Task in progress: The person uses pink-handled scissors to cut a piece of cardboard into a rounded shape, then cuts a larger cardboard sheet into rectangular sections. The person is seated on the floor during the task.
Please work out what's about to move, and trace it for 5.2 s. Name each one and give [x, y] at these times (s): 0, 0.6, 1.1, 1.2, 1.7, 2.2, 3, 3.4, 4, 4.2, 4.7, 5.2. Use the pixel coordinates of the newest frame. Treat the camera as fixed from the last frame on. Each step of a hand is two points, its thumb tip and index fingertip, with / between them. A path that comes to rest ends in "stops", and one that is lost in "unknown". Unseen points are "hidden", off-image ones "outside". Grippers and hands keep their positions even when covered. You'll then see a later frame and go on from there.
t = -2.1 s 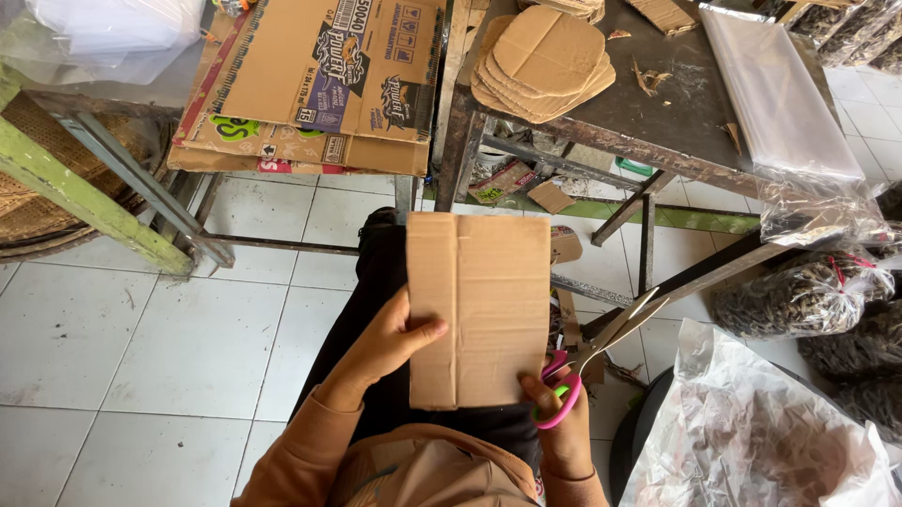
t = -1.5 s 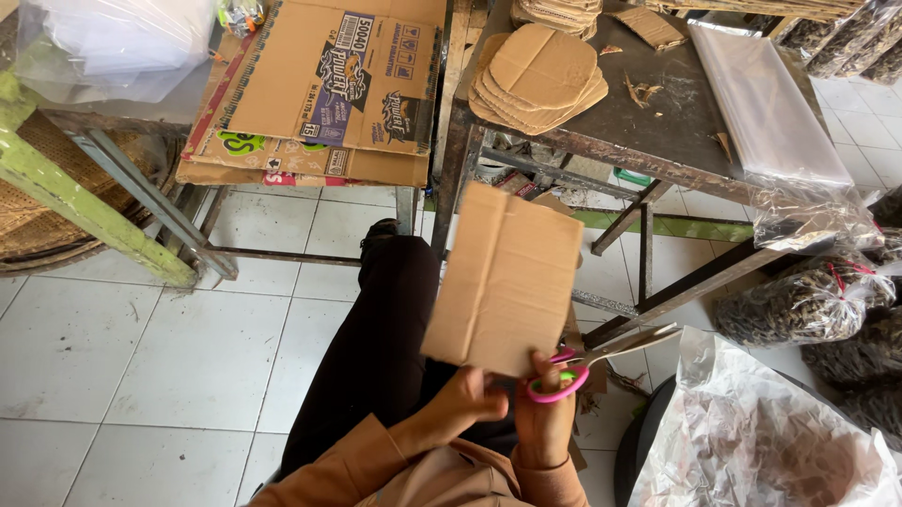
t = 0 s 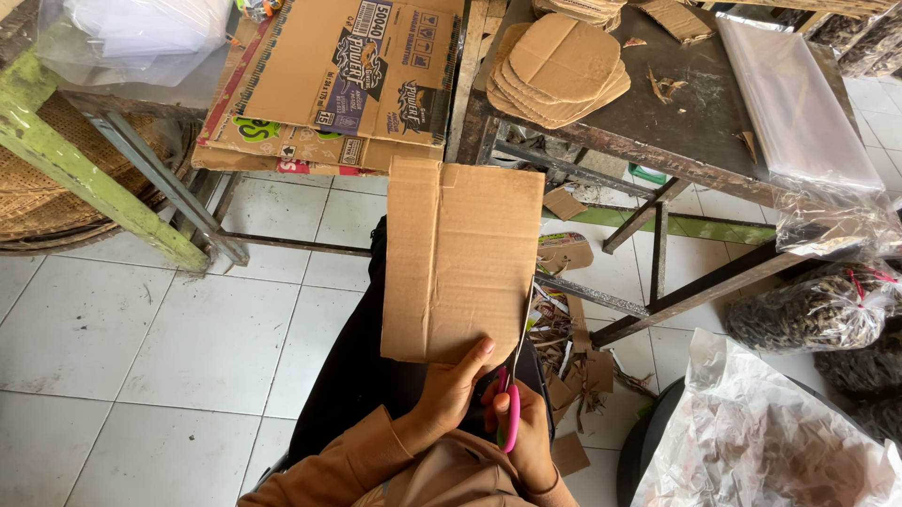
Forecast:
plain brown cardboard piece: [461, 263] [487, 282] [507, 292] [527, 309] [523, 308] [532, 311] [519, 305] [524, 276] [527, 293] [481, 286] [522, 289] [514, 286]
pink-handled scissors: [513, 363] [539, 370] [553, 374] [583, 366] [579, 369] [591, 367] [600, 367] [602, 373] [596, 374] [560, 374] [583, 382] [583, 382]
left hand: [486, 345]/[484, 358] [502, 374]/[511, 375] [514, 384]/[523, 386] [518, 399]/[526, 391] [514, 396]/[523, 392] [509, 400]/[519, 395] [480, 387]/[483, 358] [455, 322]/[463, 280] [516, 391]/[535, 330] [533, 352]/[538, 369] [556, 358]/[555, 368] [551, 357]/[555, 366]
right hand: [501, 395]/[485, 401] [531, 392]/[505, 403] [542, 387]/[519, 397] [579, 391]/[546, 371] [576, 395]/[551, 384] [589, 413]/[552, 360] [591, 397]/[563, 390] [586, 406]/[568, 404] [586, 397]/[549, 399] [549, 404]/[521, 402] [574, 415]/[541, 390] [576, 420]/[536, 418]

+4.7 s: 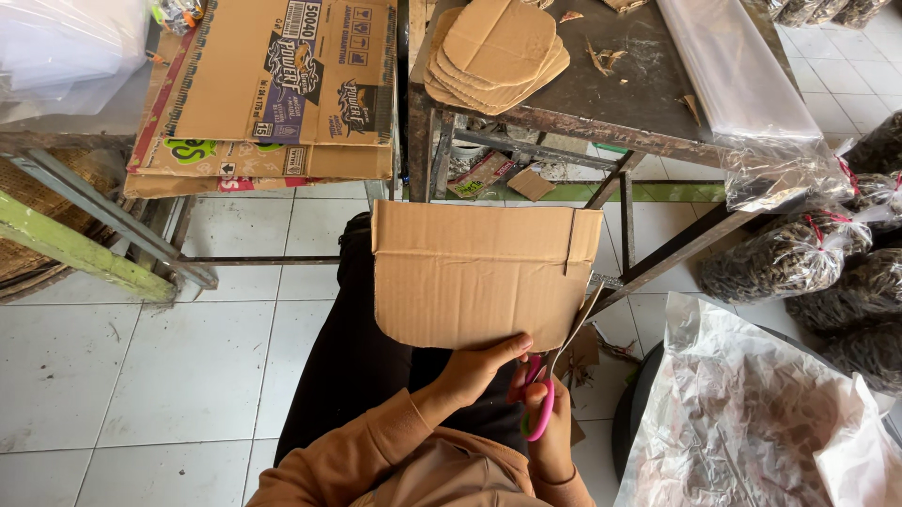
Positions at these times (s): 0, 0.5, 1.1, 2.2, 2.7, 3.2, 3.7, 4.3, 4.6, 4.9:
plain brown cardboard piece: [483, 275] [476, 272] [438, 269] [408, 277] [408, 275] [420, 283] [436, 289] [389, 265] [411, 278] [390, 275]
pink-handled scissors: [552, 359] [554, 359] [520, 366] [508, 354] [519, 354] [519, 360] [531, 355] [515, 372] [516, 358] [494, 378]
left hand: [524, 339]/[525, 349] [520, 338]/[526, 346] [484, 327]/[490, 329] [466, 332]/[469, 343] [462, 331]/[469, 342] [478, 340]/[482, 360] [487, 349]/[488, 369] [449, 320]/[456, 325] [463, 338]/[470, 344] [457, 325]/[466, 331]
right hand: [545, 393]/[514, 373] [549, 397]/[514, 400] [509, 407]/[491, 377] [483, 386]/[493, 362] [515, 388]/[483, 379] [515, 396]/[489, 389] [523, 391]/[511, 384] [516, 411]/[483, 396] [515, 400]/[487, 386] [489, 422]/[468, 403]

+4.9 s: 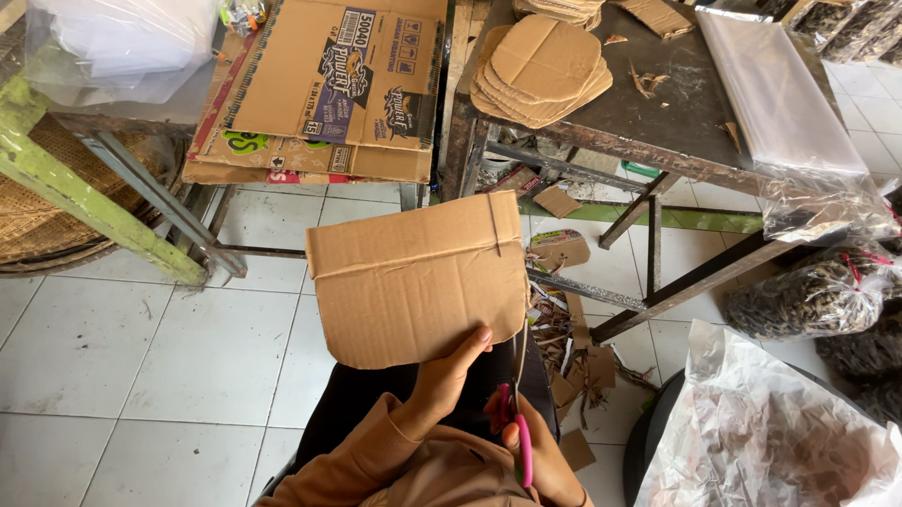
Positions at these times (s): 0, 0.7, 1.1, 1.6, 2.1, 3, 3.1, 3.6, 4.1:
plain brown cardboard piece: [420, 279] [435, 292] [487, 331] [484, 302] [479, 307] [461, 317] [457, 319] [460, 336] [463, 348]
pink-handled scissors: [516, 389] [525, 367] [576, 339] [557, 350] [558, 349] [559, 364] [559, 370] [555, 385] [560, 391]
left hand: [482, 333]/[490, 340] [507, 358]/[500, 357] [472, 436]/[458, 450] [470, 384]/[475, 381] [466, 389]/[471, 388] [413, 380]/[422, 348] [403, 377]/[416, 345] [396, 373]/[418, 337] [399, 382]/[423, 350]
right hand: [509, 431]/[487, 412] [521, 405]/[494, 382] [566, 368]/[547, 361] [556, 380]/[532, 382] [550, 384]/[537, 395] [545, 406]/[544, 398] [553, 420]/[549, 397] [545, 423]/[536, 390] [547, 422]/[544, 369]

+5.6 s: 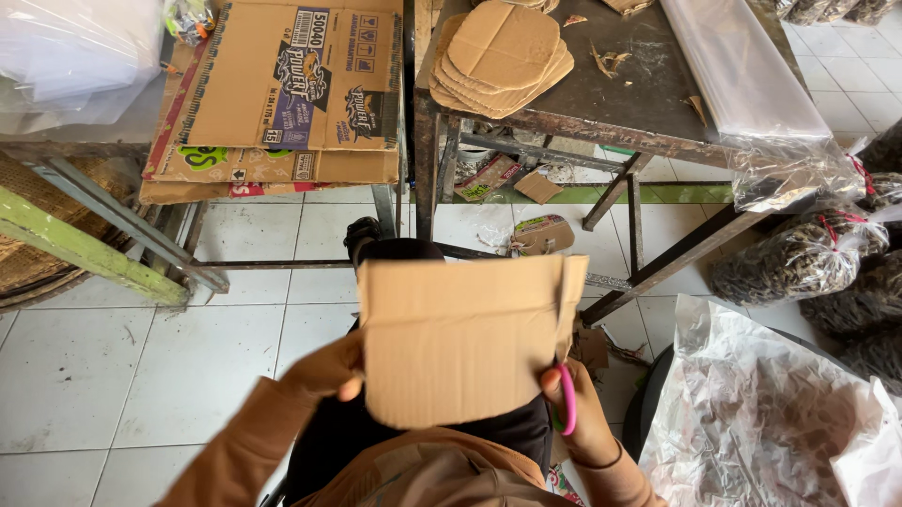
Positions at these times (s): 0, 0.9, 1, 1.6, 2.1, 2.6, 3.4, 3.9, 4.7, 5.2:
plain brown cardboard piece: [465, 339] [457, 269] [465, 274] [452, 263] [456, 244] [469, 265] [484, 309] [466, 308] [441, 323] [437, 328]
pink-handled scissors: [561, 359] [548, 343] [555, 345] [552, 346] [580, 354] [593, 338] [562, 337] [554, 337] [539, 367] [535, 367]
left hand: [376, 392]/[418, 360] [471, 348]/[470, 340] [474, 358]/[471, 340] [443, 348]/[449, 307] [432, 286]/[426, 264] [443, 297]/[438, 275] [440, 308]/[438, 303] [422, 308]/[418, 296] [403, 315]/[402, 294] [412, 312]/[415, 284]
right hand: [550, 372]/[545, 387] [538, 383]/[520, 375] [559, 392]/[522, 374] [534, 380]/[531, 384] [612, 361]/[540, 353] [654, 384]/[563, 343] [559, 391]/[535, 375] [546, 392]/[530, 385] [540, 421]/[522, 395] [533, 420]/[515, 397]

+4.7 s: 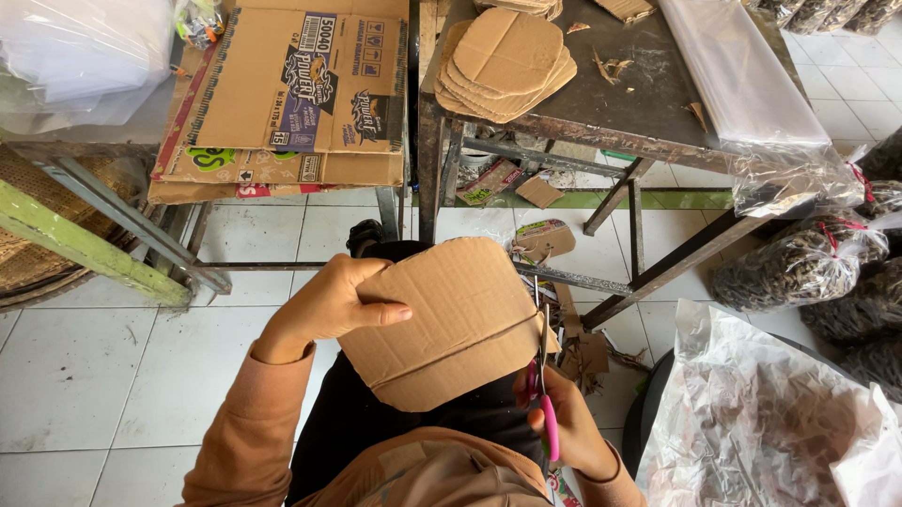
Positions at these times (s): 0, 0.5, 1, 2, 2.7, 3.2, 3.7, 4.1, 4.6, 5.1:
plain brown cardboard piece: [443, 324] [439, 329] [457, 342] [445, 289] [458, 297] [465, 306] [454, 310] [435, 300] [466, 266] [457, 261]
pink-handled scissors: [540, 369] [535, 369] [588, 336] [524, 359] [538, 354] [550, 353] [543, 361] [532, 366] [538, 358] [511, 359]
left hand: [405, 316]/[404, 296] [414, 313]/[418, 286] [436, 323]/[428, 304] [457, 336]/[463, 322] [468, 346]/[473, 339] [468, 355]/[466, 358] [447, 364]/[447, 349] [418, 355]/[424, 323] [398, 327]/[425, 288] [489, 341]/[489, 340]
right hand: [540, 423]/[522, 397] [533, 422]/[515, 399] [539, 383]/[536, 356] [505, 398]/[505, 366] [525, 392]/[518, 388] [542, 393]/[527, 385] [541, 405]/[525, 394] [521, 408]/[519, 402] [527, 394]/[518, 396] [503, 395]/[486, 393]

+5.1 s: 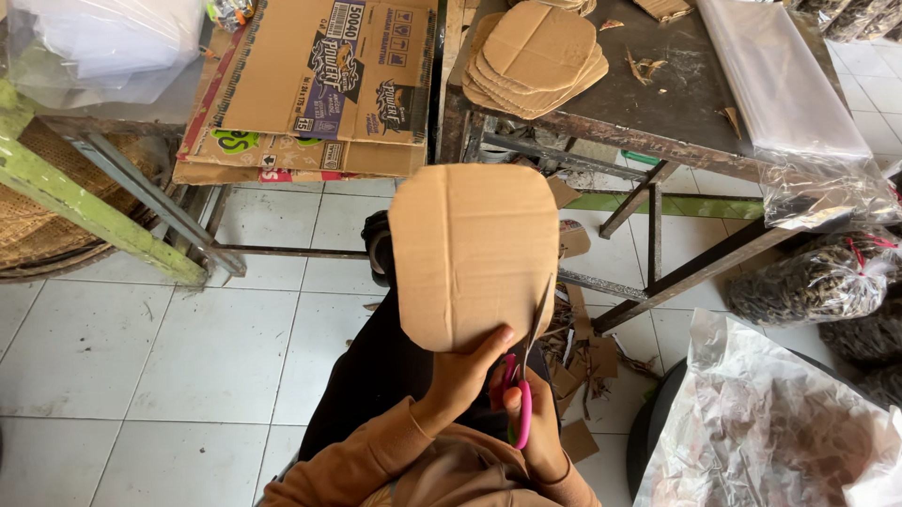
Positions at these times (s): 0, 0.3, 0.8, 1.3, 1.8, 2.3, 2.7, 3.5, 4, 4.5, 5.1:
plain brown cardboard piece: [474, 256] [488, 275] [493, 281] [495, 283] [509, 291] [514, 305] [509, 308] [450, 273] [483, 278] [457, 261] [481, 309]
pink-handled scissors: [524, 358] [530, 365] [538, 364] [543, 355] [563, 349] [573, 345] [583, 344] [583, 362] [602, 396] [573, 360] [595, 338]
left hand: [502, 339]/[502, 337] [511, 353]/[510, 349] [508, 360]/[505, 349] [515, 360]/[514, 353] [523, 370]/[522, 358] [524, 379]/[522, 364] [496, 383]/[497, 349] [447, 336]/[447, 331] [439, 328]/[441, 313] [428, 321]/[429, 314] [498, 375]/[493, 359]
right hand: [516, 394]/[496, 391] [520, 398]/[502, 360] [533, 399]/[507, 362] [526, 383]/[514, 368] [541, 373]/[525, 360] [556, 369]/[540, 366] [568, 380]/[553, 370] [562, 385]/[552, 387] [556, 401]/[558, 392] [549, 371]/[533, 374] [541, 354]/[549, 352]

